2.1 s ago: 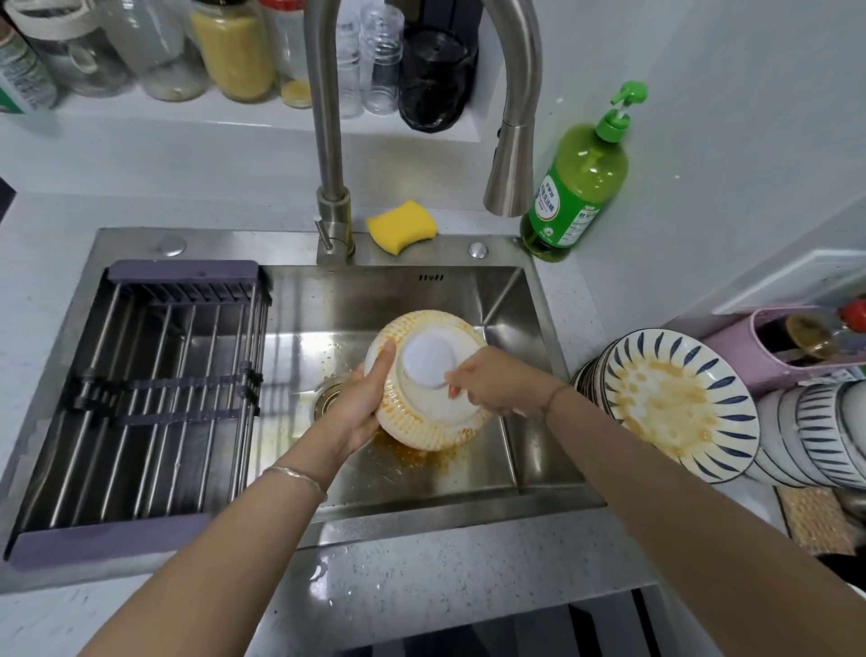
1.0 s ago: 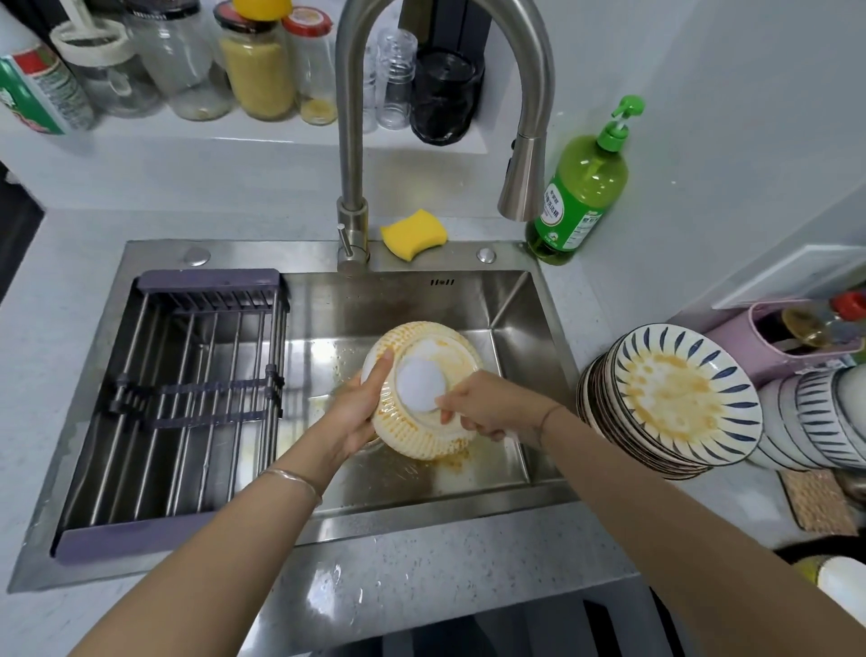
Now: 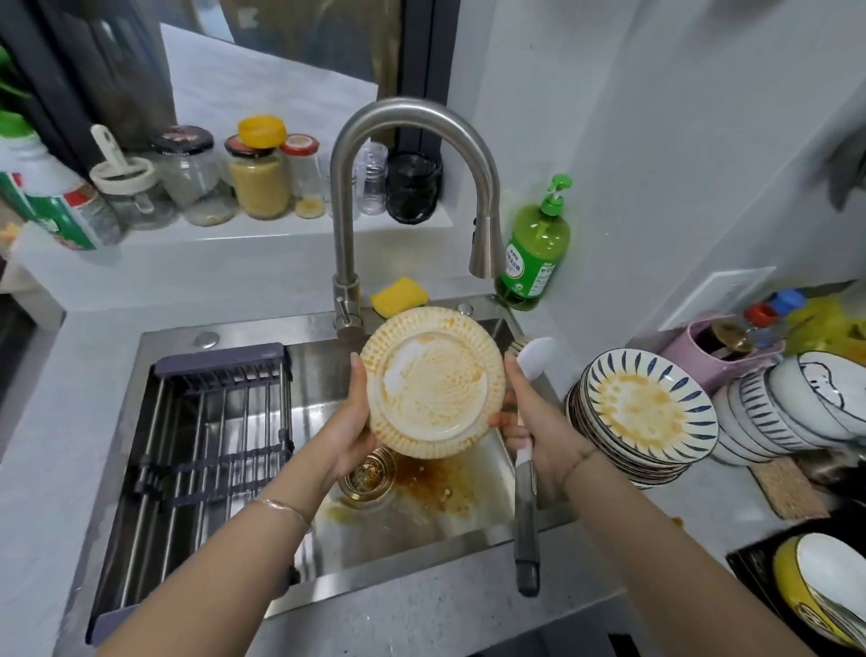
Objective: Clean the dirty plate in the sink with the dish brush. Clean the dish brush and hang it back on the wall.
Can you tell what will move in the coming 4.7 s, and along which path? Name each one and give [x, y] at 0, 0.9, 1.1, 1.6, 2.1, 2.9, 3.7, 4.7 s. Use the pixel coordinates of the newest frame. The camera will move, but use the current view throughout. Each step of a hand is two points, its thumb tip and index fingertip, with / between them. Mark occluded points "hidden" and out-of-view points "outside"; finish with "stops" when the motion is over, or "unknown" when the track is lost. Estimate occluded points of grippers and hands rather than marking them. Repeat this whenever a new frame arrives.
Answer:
white plate with dark rim: [432, 382] [575, 356] [617, 369] [637, 397] [637, 407] [661, 402] stops
white dish brush with grey handle: [524, 458] [716, 413] [756, 421] [762, 447] [760, 458] [602, 392] [509, 431] [461, 435]
curved steel faucet spout: [453, 129] [453, 129] [453, 129] [453, 129] [453, 129] [450, 135] [383, 167] [422, 186]
left hand: [359, 358]/[410, 374] [533, 317]/[546, 320] [570, 300]/[593, 321] [601, 325]/[614, 345] [607, 339]/[606, 339] [475, 283]/[494, 287] [430, 364]/[428, 338] [352, 294]/[355, 308]
right hand: [504, 353]/[490, 396] [665, 341]/[670, 362] [705, 358]/[705, 387] [716, 381]/[716, 405] [714, 390]/[703, 400] [561, 339]/[553, 345] [471, 387]/[459, 400] [417, 388]/[414, 411]

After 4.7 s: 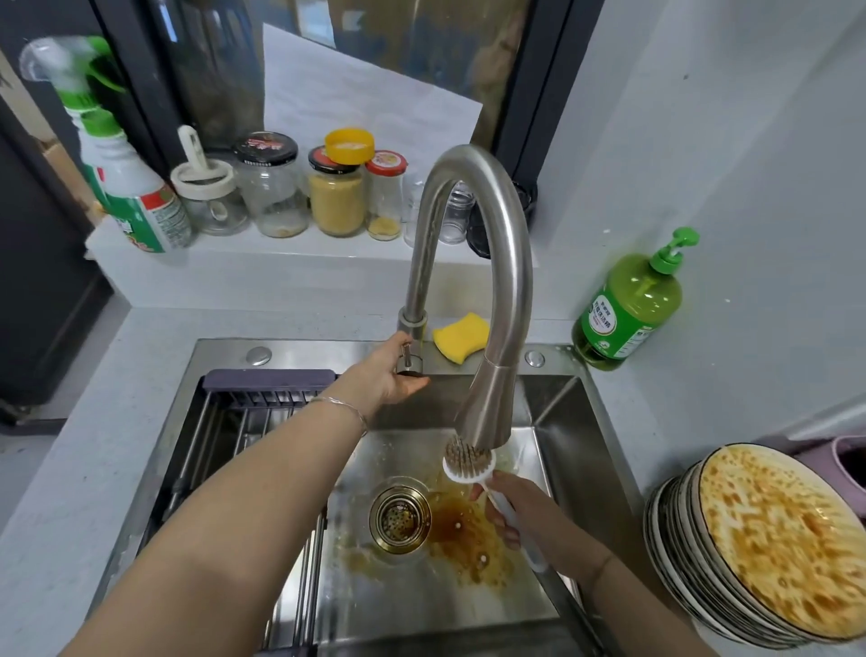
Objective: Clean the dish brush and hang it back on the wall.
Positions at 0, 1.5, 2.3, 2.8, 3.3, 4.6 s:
white dish brush with grey handle: [529, 546] [512, 605] [481, 534] [474, 535] [488, 533] [490, 529]
left hand: [418, 339]/[418, 354] [445, 517]/[461, 533] [436, 512]/[455, 518] [435, 511]/[452, 521] [444, 514]/[460, 519] [454, 500]/[468, 505]
right hand: [481, 472]/[474, 499] [455, 554]/[448, 567] [474, 535]/[478, 549] [461, 533]/[471, 555] [484, 536]/[489, 550] [489, 537]/[492, 538]

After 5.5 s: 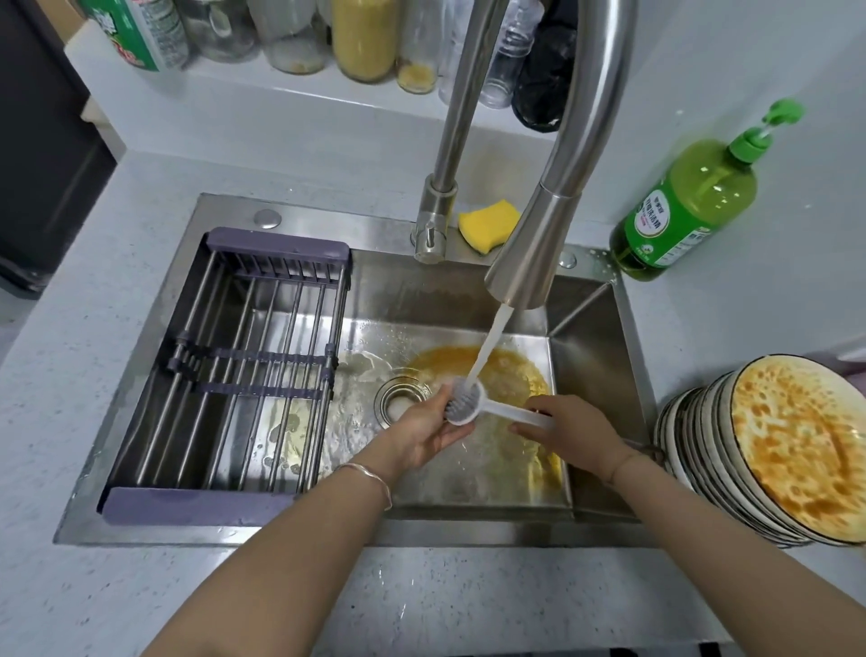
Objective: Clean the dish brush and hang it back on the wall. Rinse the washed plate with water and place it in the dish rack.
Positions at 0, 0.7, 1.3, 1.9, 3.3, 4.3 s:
white dish brush with grey handle: [528, 417] [497, 397] [765, 232] hidden hidden outside
left hand: [453, 385]/[468, 404] [466, 406]/[473, 388] [736, 310]/[728, 301] unknown
right hand: [511, 423]/[518, 419] [486, 405]/[496, 407] outside unknown

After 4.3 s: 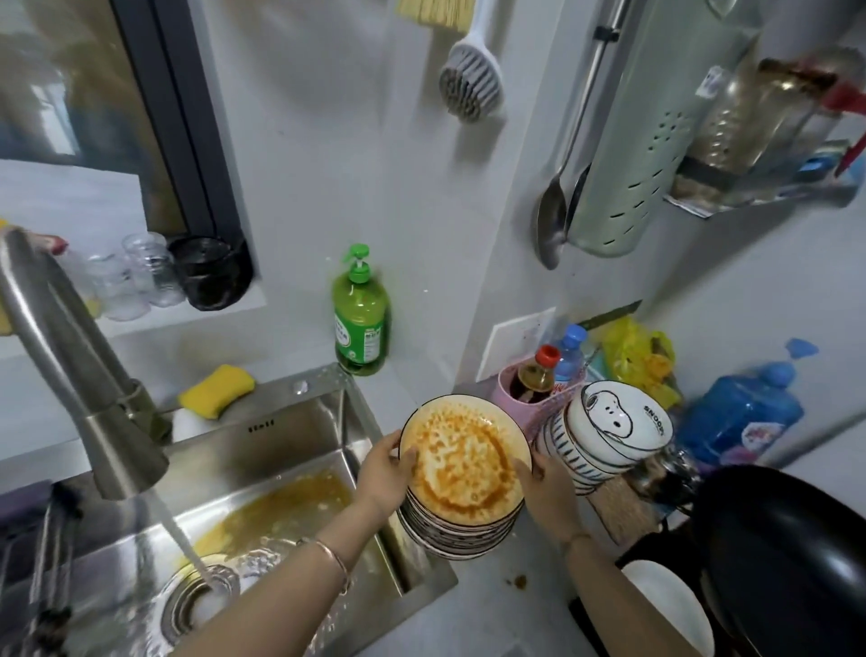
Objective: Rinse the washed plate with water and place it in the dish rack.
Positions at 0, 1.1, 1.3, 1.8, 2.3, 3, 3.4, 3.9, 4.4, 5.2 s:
white plate with dark rim: [464, 459] [267, 533] [208, 582] [188, 568] [199, 591] [206, 578] [201, 582] [202, 628] [187, 594] [231, 599]
left hand: [419, 445]/[412, 434] [203, 542]/[209, 531] [136, 595]/[147, 581] [108, 592]/[152, 581] [140, 585]/[159, 573] [156, 573]/[162, 598] [148, 573]/[187, 584] [162, 607]/[182, 631] [149, 579]/[155, 595] [183, 576]/[211, 593]
right hand: [513, 459]/[514, 460] [334, 482]/[324, 474] [274, 535]/[276, 526] [249, 514]/[239, 511] [258, 549]/[261, 544] [226, 634]/[210, 605] [216, 567]/[214, 566] [243, 573]/[235, 580] [242, 539]/[234, 532] [271, 551]/[281, 539]

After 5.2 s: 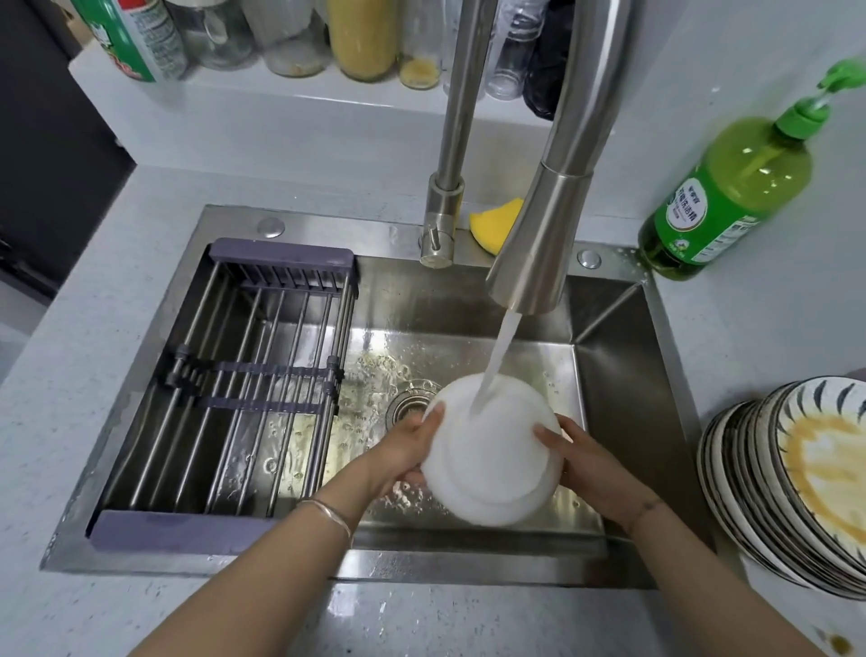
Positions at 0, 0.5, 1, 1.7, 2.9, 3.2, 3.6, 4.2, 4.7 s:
white plate with dark rim: [491, 450] [461, 426] [489, 422] [469, 394] [474, 434] [457, 406] [488, 399] [469, 405] [459, 440]
left hand: [447, 401]/[454, 425] [448, 378]/[458, 412] [434, 382]/[454, 393] [403, 369]/[425, 382] [413, 402]/[432, 418] [407, 360]/[415, 361] [417, 369]/[445, 383] [417, 360]/[435, 380] [429, 391]/[414, 394]
right hand: [536, 425]/[530, 413] [455, 451]/[464, 419] [555, 386]/[544, 382] [500, 437]/[548, 400] [542, 415]/[523, 409] [524, 417]/[510, 393] [543, 391]/[536, 359] [494, 399]/[483, 401] [522, 423]/[497, 418]

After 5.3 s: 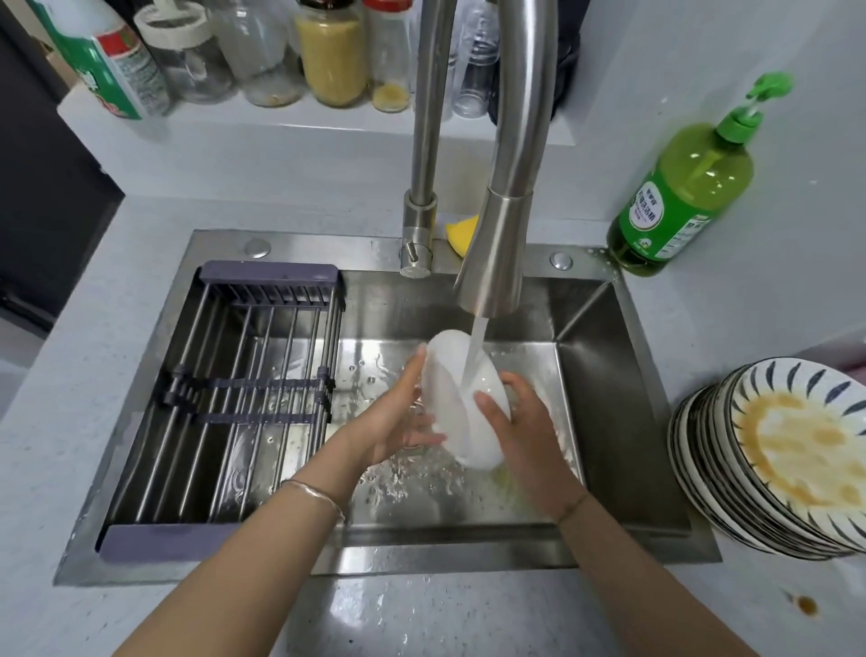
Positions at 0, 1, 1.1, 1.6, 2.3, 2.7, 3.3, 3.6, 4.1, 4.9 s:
white plate with dark rim: [464, 398] [479, 401] [483, 410] [437, 370] [231, 325] [140, 319] [117, 331] [127, 336] [89, 340] [225, 367]
left hand: [427, 347]/[443, 363] [427, 400]/[445, 403] [432, 409]/[446, 414] [369, 331]/[395, 338] [207, 286]/[256, 297] [131, 339]/[147, 320] [161, 369]/[147, 334] [160, 373]/[145, 339] [140, 343]/[114, 320] [759, 432]/[697, 396]
right hand: [478, 390]/[483, 377] [529, 373]/[518, 392] [537, 394]/[523, 401] [458, 425]/[461, 392] [261, 327]/[254, 324] [181, 278]/[187, 288] [151, 285]/[159, 294] [129, 303]/[149, 305] [245, 327]/[251, 325] [865, 448]/[853, 454]

